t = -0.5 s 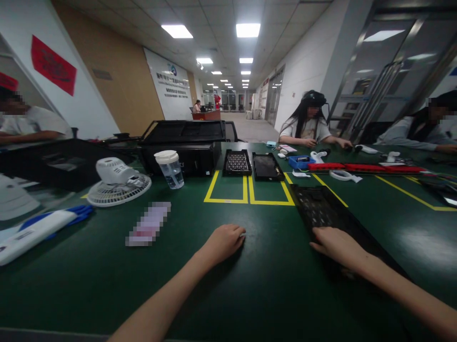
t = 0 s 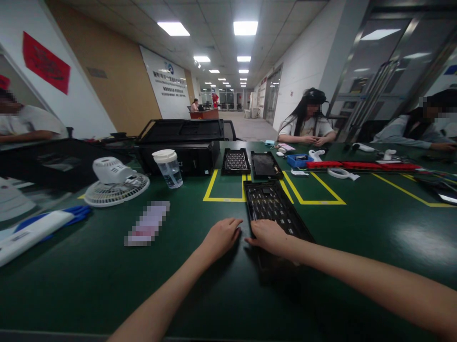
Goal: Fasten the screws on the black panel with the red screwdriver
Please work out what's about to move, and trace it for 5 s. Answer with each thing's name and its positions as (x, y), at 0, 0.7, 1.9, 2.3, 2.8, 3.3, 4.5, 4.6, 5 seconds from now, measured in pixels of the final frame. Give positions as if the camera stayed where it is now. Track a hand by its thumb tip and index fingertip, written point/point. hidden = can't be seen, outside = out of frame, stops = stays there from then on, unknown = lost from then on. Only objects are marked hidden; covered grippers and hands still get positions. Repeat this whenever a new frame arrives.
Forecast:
black panel with cable: (275, 220) (248, 222) (249, 222) (250, 220) (253, 219) (255, 218) stops
red and black screwdriver: hidden hidden (280, 193) (274, 195) (277, 193) (279, 193) (307, 186) (306, 188) (302, 190)
left hand: (239, 229)/(243, 222) (222, 216)/(227, 210) (227, 215)/(231, 204) (246, 226)/(250, 221) (250, 225)/(252, 221) (252, 223)/(253, 220) (255, 221)/(256, 217) (255, 222)/(256, 219) (255, 226)/(255, 222)
right hand: (248, 239)/(254, 231) (222, 235)/(226, 225) (286, 161)/(287, 170) (282, 161)/(279, 174) (295, 155)/(285, 170) (296, 154)/(287, 168) (345, 141)/(341, 159) (344, 143)/(341, 162) (339, 143)/(336, 165)

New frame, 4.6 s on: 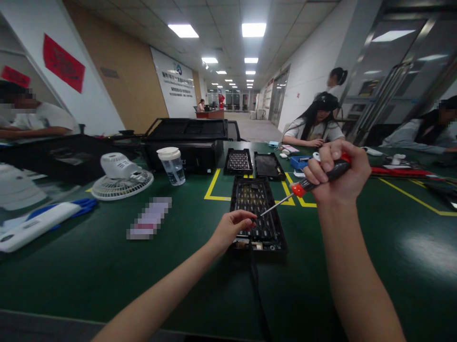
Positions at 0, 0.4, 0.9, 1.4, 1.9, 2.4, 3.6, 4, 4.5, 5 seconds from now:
red and black screwdriver: (304, 187) (300, 189) (295, 192) (293, 199) (293, 202) (297, 199) (264, 208) stops
left hand: (253, 221)/(254, 218) (253, 224)/(253, 221) (254, 226)/(255, 224) (254, 227)/(257, 230) (254, 228)/(258, 230) (244, 215)/(252, 220) (232, 218)/(232, 207) stops
right hand: (344, 141)/(340, 161) (338, 142)/(335, 165) (333, 147)/(330, 170) (335, 156)/(331, 179) (346, 162)/(340, 185) (341, 159)/(338, 180) (258, 181)/(264, 191) (259, 182)/(265, 191) (257, 183)/(263, 193) (269, 186)/(261, 195)

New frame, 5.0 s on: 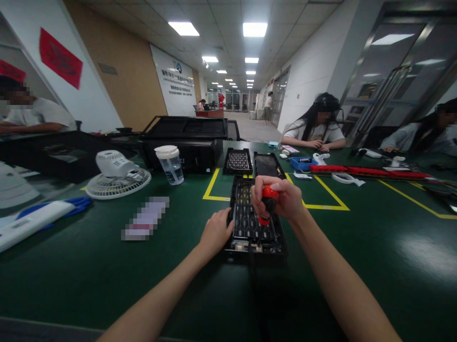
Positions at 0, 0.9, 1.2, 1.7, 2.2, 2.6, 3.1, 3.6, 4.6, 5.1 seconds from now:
right hand: (273, 187)/(265, 197) (273, 188)/(263, 190) (269, 187)/(262, 189) (265, 188)/(264, 189) (263, 188)/(275, 187) (261, 181)/(263, 185) (275, 181)/(269, 189) (280, 185)/(271, 187) (276, 189)/(277, 189) (271, 188)/(279, 189)

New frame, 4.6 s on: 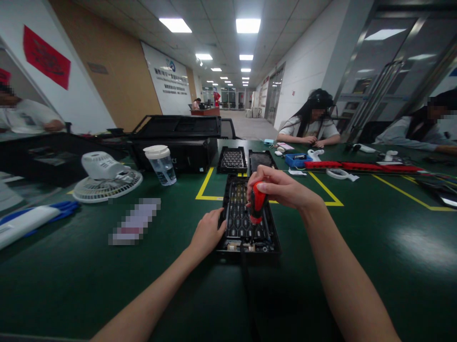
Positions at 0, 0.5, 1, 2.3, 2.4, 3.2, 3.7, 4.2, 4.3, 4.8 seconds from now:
right hand: (258, 187)/(261, 187) (254, 186)/(263, 187) (252, 184)/(262, 188) (252, 177)/(265, 185) (252, 178)/(265, 185) (251, 183)/(252, 196) (262, 185)/(256, 194) (266, 183)/(256, 188) stops

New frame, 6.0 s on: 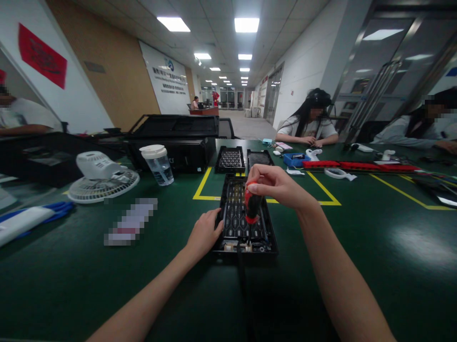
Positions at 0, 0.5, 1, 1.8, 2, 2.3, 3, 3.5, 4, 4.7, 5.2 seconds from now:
right hand: (249, 189)/(256, 189) (249, 184)/(260, 188) (249, 182)/(264, 185) (245, 179)/(258, 184) (245, 179)/(254, 185) (245, 178)/(238, 184) (253, 177)/(249, 191) (254, 182)/(246, 190) (252, 184)/(244, 190) (249, 189)/(243, 191) (248, 189)/(244, 190)

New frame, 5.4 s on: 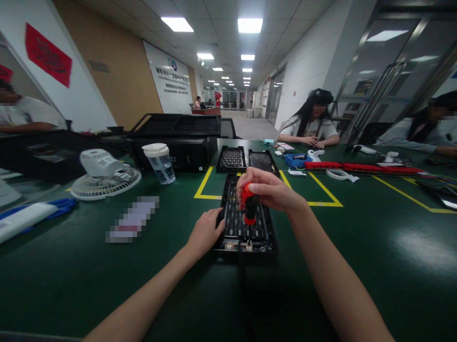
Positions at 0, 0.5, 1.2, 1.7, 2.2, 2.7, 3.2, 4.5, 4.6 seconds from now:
red and black screwdriver: (250, 210) (250, 210) (249, 211) (246, 210) (237, 214) (241, 211) (248, 208) stops
right hand: (251, 187)/(248, 188) (249, 188)/(251, 187) (246, 191)/(250, 190) (243, 190)/(246, 190) (230, 201)/(239, 199) (232, 195)/(248, 191) (237, 188)/(257, 185) (237, 186)/(235, 192) (238, 186)/(237, 195)

